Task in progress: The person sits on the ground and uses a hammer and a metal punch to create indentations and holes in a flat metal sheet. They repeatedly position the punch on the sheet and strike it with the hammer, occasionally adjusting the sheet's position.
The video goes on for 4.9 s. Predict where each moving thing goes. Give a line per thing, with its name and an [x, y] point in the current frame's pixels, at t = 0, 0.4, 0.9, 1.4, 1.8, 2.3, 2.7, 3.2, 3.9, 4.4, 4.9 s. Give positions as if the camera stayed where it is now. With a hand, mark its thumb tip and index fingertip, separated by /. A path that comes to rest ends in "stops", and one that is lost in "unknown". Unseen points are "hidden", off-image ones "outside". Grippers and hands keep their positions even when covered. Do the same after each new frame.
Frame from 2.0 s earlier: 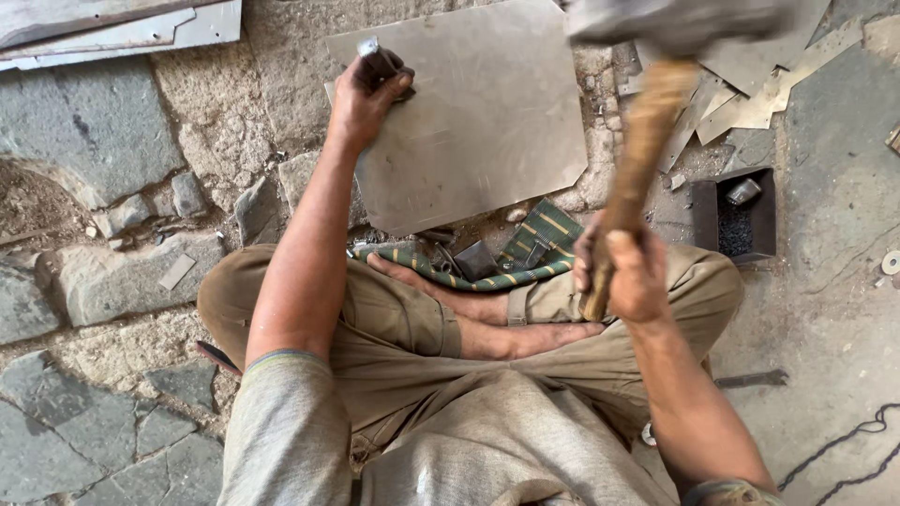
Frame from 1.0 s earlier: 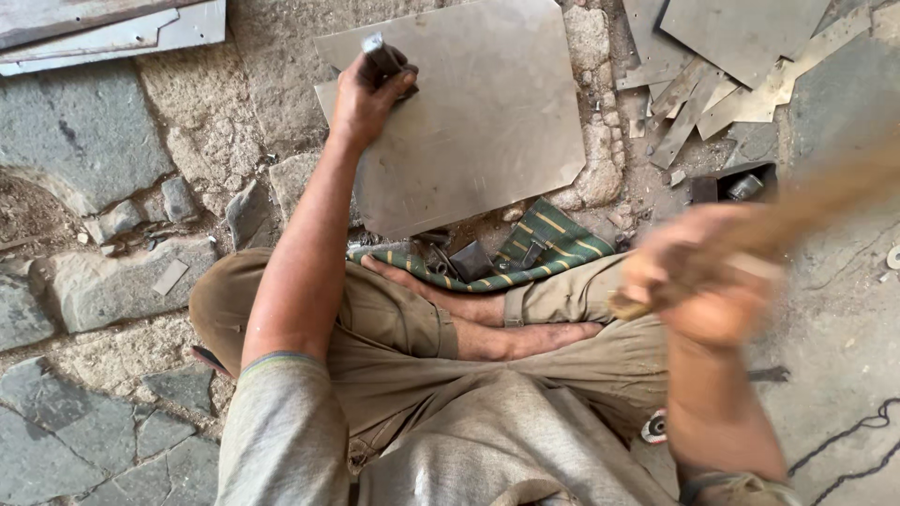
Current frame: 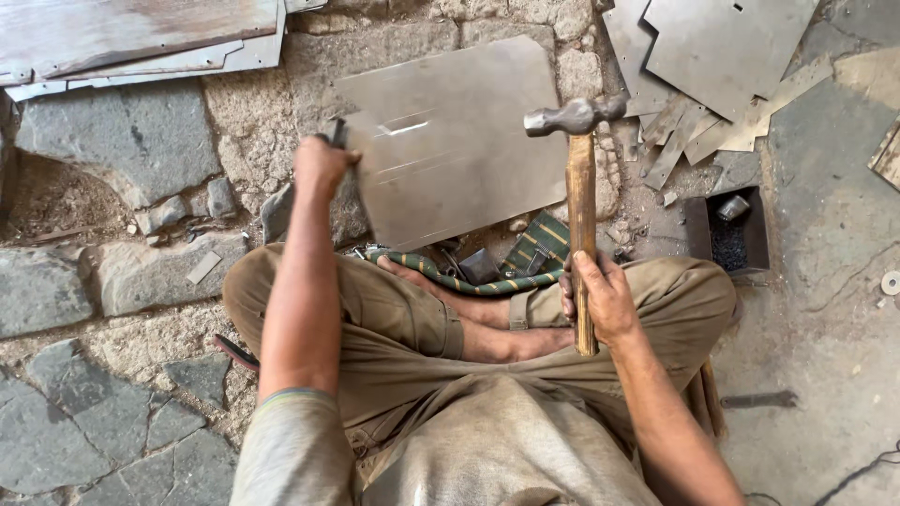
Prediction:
ball-peen hammer with wooden handle: [581, 204] [584, 196] [580, 163] [498, 136] [597, 143] [484, 138] [621, 142] [683, 181] [768, 249] [579, 158] [668, 260]
dark steel chisel punch: [336, 136] [317, 107] [387, 105] [391, 97] [383, 101] [409, 106] [392, 100] [411, 106] [408, 100] [378, 92] [449, 210]
flat metal sheet with clipped corners: [453, 141] [422, 141] [422, 141] [422, 141] [422, 141] [422, 141] [422, 141] [422, 141] [422, 141] [422, 141] [399, 125]
left hand: [358, 152]/[341, 157] [333, 111]/[307, 95] [402, 119]/[395, 102] [406, 115]/[393, 99] [398, 111]/[390, 93] [418, 119]/[404, 104] [407, 114]/[401, 97] [420, 119]/[408, 104] [419, 114]/[410, 100] [406, 104]/[395, 87] [433, 196]/[456, 165]
right hand: [583, 254]/[573, 265] [580, 251]/[569, 260] [588, 241]/[569, 243] [521, 193]/[526, 198] [589, 238]/[567, 241] [521, 192]/[535, 194] [601, 234]/[580, 230] [538, 196]/[549, 187] [678, 248]/[644, 239] [578, 227]/[575, 234] [651, 295]/[646, 304]

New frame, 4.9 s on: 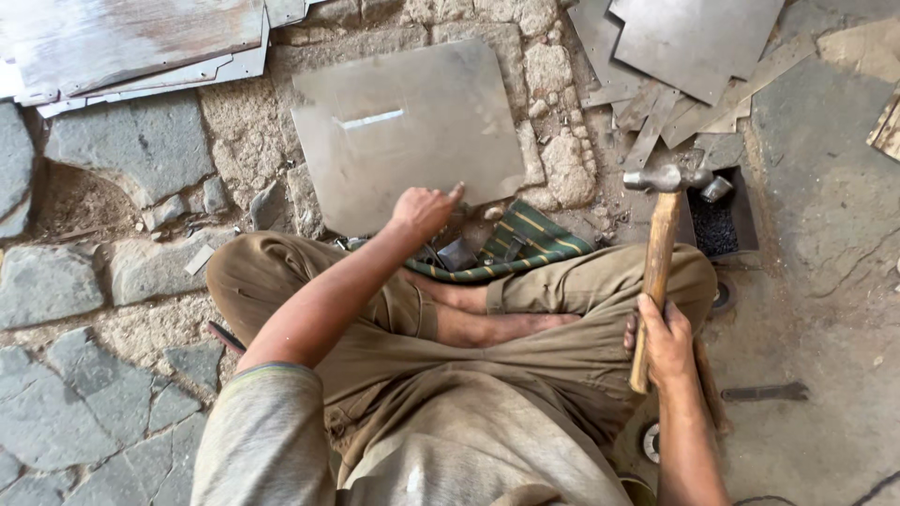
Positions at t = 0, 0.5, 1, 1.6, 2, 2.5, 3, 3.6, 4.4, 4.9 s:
ball-peen hammer with wooden handle: [658, 260] [633, 255] [627, 261] [617, 253] [620, 252] [550, 232] [519, 201] [738, 200] [539, 179] [735, 251]
dark steel chisel punch: [453, 214] [397, 165] [330, 124] [315, 195] [316, 206] [364, 109] [373, 108] [394, 94] [385, 104] [394, 103]
flat metal sheet with clipped corners: [408, 134] [399, 98] [399, 85] [373, 140] [380, 139] [384, 152] stops
left hand: [439, 201]/[461, 173] [379, 166]/[388, 147] [358, 99]/[351, 113] [341, 196]/[333, 208] [340, 205]/[336, 216] [376, 114]/[365, 100] [388, 113]/[380, 99] [409, 104]/[396, 86] [399, 110]/[391, 97] [411, 113]/[398, 98]
right hand: [642, 293]/[638, 304] [624, 287]/[619, 296] [623, 285]/[618, 295] [614, 280]/[611, 292] [615, 279]/[612, 290] [552, 276]/[550, 284] [524, 247]/[526, 259] [541, 188]/[546, 190] [539, 238]/[536, 239] [613, 210]/[597, 207]

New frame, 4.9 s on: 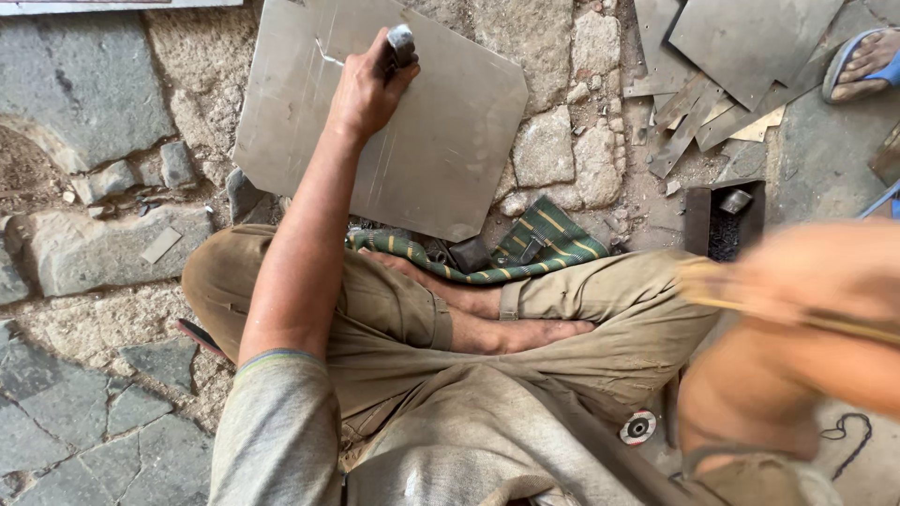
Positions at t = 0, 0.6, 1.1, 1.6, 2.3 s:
ball-peen hammer with wooden handle: [830, 320] [658, 209] [682, 268] stops
dark steel chisel punch: [397, 52] [248, 23] [250, 20] [298, 43] [345, 66]
flat metal sheet with clipped corners: [377, 110] [377, 110] [404, 82] [507, 65] [470, 74]
left hand: [417, 67]/[402, 45] [279, 44]/[249, 30] [293, 60]/[270, 30] outside [357, 84]/[335, 72]
right hand: [685, 244]/[658, 232] [641, 271]/[635, 272] [664, 302]/[655, 309] [669, 294]/[656, 300] [672, 292]/[659, 303]

